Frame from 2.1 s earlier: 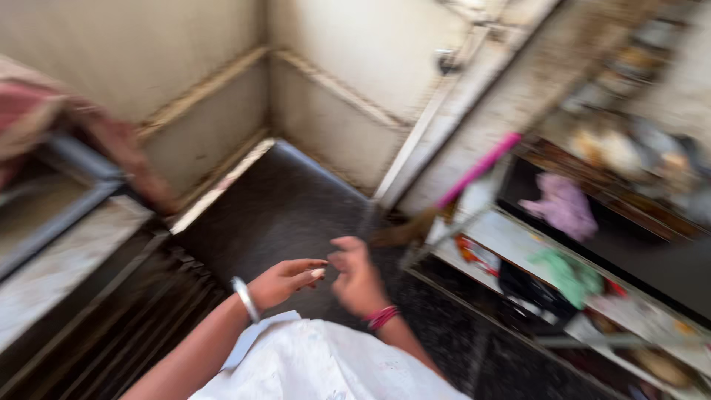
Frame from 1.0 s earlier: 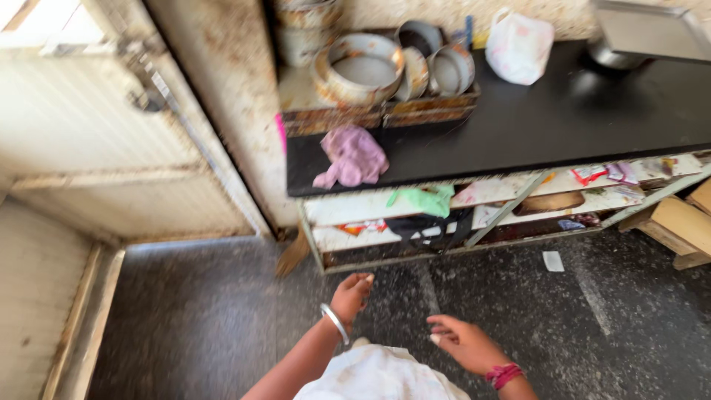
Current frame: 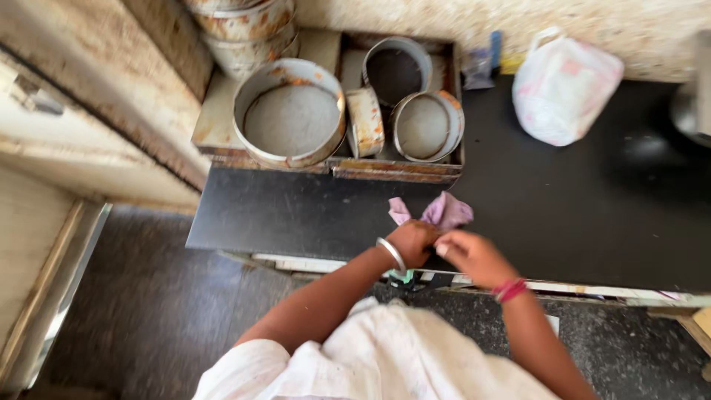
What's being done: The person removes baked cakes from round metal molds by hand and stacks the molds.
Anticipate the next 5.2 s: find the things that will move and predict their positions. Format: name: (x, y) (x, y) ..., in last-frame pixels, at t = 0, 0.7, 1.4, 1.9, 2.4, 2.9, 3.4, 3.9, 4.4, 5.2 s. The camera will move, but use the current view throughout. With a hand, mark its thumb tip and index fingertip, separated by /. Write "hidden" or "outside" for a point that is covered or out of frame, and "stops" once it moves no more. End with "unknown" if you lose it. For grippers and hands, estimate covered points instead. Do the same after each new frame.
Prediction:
purple cloth: (438, 212) (331, 198) (224, 183) stops
wide empty round mold: (290, 113) (290, 113) (286, 102) (509, 119) (519, 216) (505, 211) stops
small round mold with grey bottom: (428, 126) (428, 126) (428, 126) (428, 126) (428, 126) (409, 116) (524, 194) (525, 228) stops
small round mold with dark bottom: (397, 71) (397, 71) (397, 71) (397, 71) (397, 71) (397, 71) (397, 71) (397, 71) (395, 70) (472, 155)
left hand: (434, 253)/(445, 242) (194, 202)/(196, 200) (276, 200)/(271, 185) (279, 202)/(276, 191) (277, 195)/(270, 179) (306, 187)/(292, 168) (302, 191)/(290, 167) (304, 190)/(290, 166) (304, 194)/(292, 171) (291, 160)/(271, 118)
right hand: (440, 254)/(436, 244) (388, 224)/(381, 219) (301, 152)/(301, 135) (498, 197)/(514, 193) (494, 264)/(507, 258) (379, 124)/(429, 66) (501, 185)/(566, 153) (509, 179)/(529, 171) (399, 107)/(393, 99) (470, 191)/(472, 192)

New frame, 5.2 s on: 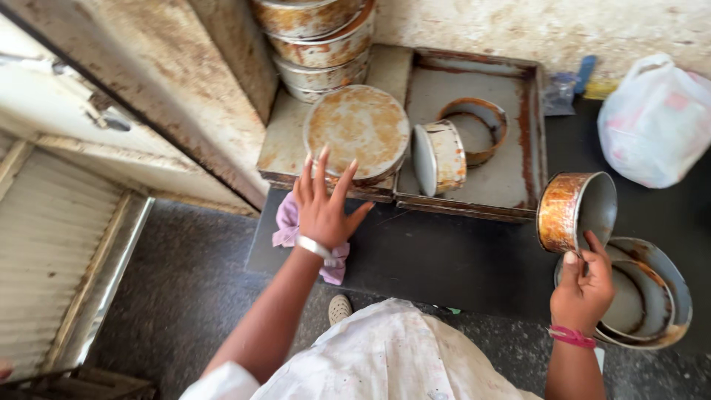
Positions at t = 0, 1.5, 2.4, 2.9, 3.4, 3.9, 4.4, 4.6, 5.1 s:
small round mold with dark bottom: (577, 212) (565, 219) (572, 226) (568, 228) (520, 265) stops
medium stained round mold: (357, 133) (384, 69) (395, 104) (354, 110) (376, 222) (424, 215) (418, 266) (422, 239) (423, 241)
round brown cake: hidden (395, 89) (381, 110) (372, 123) (375, 221) (429, 241) (423, 258) (422, 263) (424, 264)
left hand: (369, 207)/(353, 166) (359, 60)/(357, 47) (405, 158)/(378, 120) (364, 124)/(323, 107) (316, 207)/(331, 205) (380, 248)/(371, 201) (365, 244)/(373, 223) (371, 216)/(385, 219) (385, 229)/(380, 209)
right hand: (571, 251)/(570, 250) (563, 258)/(564, 251) (564, 263)/(562, 257) (563, 264)/(565, 253) (521, 303)/(521, 293) (534, 218)/(492, 187) (484, 245)/(459, 226) (489, 226)/(456, 217) (491, 232)/(477, 213)

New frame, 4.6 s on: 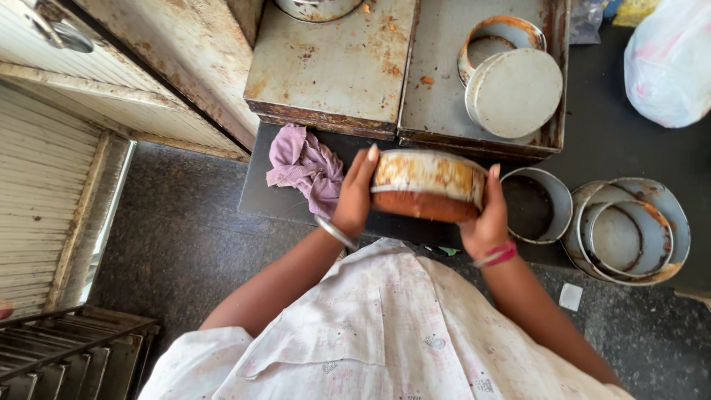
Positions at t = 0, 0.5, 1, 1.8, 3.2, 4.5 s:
medium stained round mold: (428, 181) (429, 182) (439, 181) (435, 181) (406, 152) (408, 141)
round brown cake: (425, 206) (429, 207) (450, 206) (449, 208) (408, 184) (404, 175)
left hand: (373, 154)/(389, 158) (391, 167)/(384, 146) (425, 205)/(404, 150) (440, 216)/(438, 158) (399, 170)/(396, 123) (394, 134)/(396, 106)
right hand: (501, 168)/(465, 158) (504, 174)/(488, 154) (462, 203)/(505, 159) (457, 203)/(485, 160) (412, 194)/(433, 150) (410, 186)/(432, 145)

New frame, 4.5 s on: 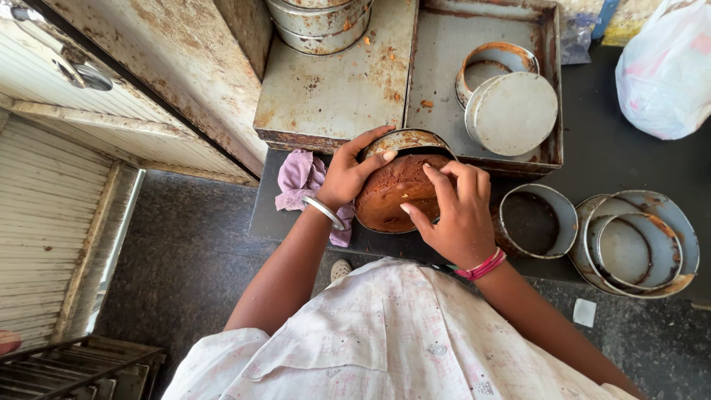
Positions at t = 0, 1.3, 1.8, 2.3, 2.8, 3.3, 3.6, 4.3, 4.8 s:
medium stained round mold: (404, 161) (388, 219) (400, 178) (395, 178) (399, 174) (397, 201) (398, 211) (399, 215) (387, 220)
round brown cake: (402, 194) (389, 236) (391, 214) (388, 236) (403, 228) (535, 197) (574, 203) (638, 204) (669, 214)
left hand: (391, 155)/(392, 129) (384, 186)/(385, 188) (386, 180)/(381, 157) (369, 165)/(363, 146) (360, 164)/(357, 154) (352, 162)/(359, 182) (366, 177)/(362, 195) (368, 168)/(369, 189) (363, 174)/(365, 182)
right hand: (408, 204)/(427, 165) (390, 244)/(412, 202) (397, 228)/(415, 186) (408, 251)/(407, 216) (421, 249)/(421, 217) (592, 223)/(566, 184) (628, 238)/(606, 193) (703, 255)/(685, 212) outside

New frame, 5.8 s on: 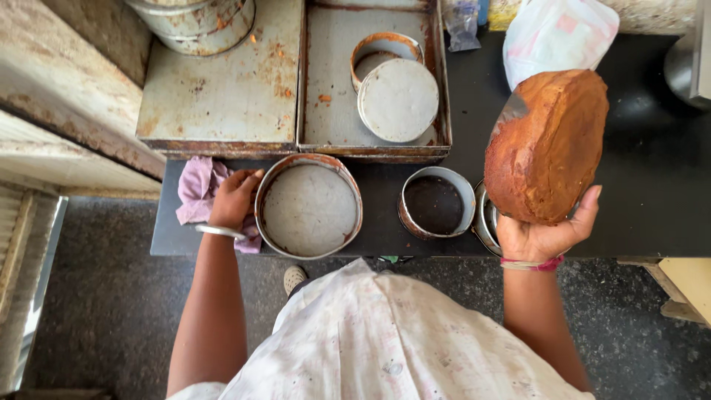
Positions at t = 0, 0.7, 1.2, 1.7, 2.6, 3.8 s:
medium stained round mold: (308, 207) (324, 201) (324, 201) (324, 201) (324, 201) (332, 231)
round brown cake: (545, 147) (464, 173) (296, 115) (245, 108) stops
left hand: (258, 173)/(265, 176) (259, 173)/(273, 172) (241, 167)/(261, 163) (229, 163)/(257, 158) (247, 183)/(258, 177) (289, 213)/(280, 201)
right hand: (600, 192)/(570, 145) (504, 211)/(490, 183) (329, 142)/(331, 108) (288, 133)/(316, 98) outside (355, 254)/(383, 229)

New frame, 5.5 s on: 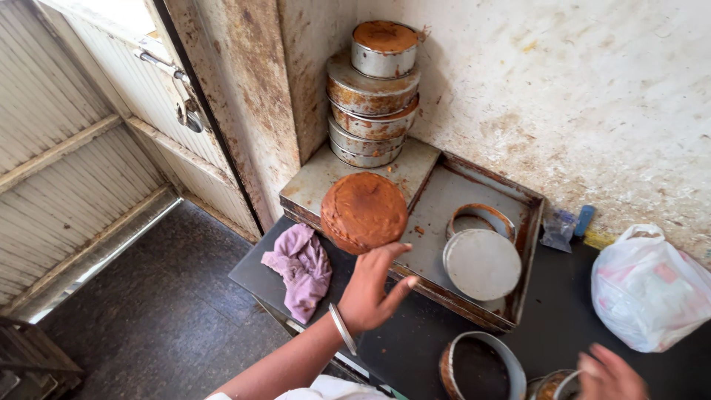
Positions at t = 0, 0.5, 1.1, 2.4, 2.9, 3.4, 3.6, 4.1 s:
purple cloth: (300, 268) (298, 254) (303, 245) stops
small round mold with cake: (384, 48) (384, 48) (383, 32) (478, 169) stops
large stained round mold: (373, 84) (373, 84) (373, 84) (381, 67) (393, 13) (446, 179) (468, 291) outside
left hand: (414, 282)/(407, 246) (311, 239)/(308, 221) (321, 263)/(326, 241) (347, 70)/(327, 49) (345, 21)/outside (325, 176)/(320, 127) (369, 263)/(392, 220) (556, 391)/(578, 323)
right hand: (564, 371)/(582, 360) (390, 108)/(403, 77) (378, 56)/(393, 34) (413, 51)/(435, 52) (415, 10)/outside (443, 245)/(501, 226) (473, 377)/(497, 357) outside

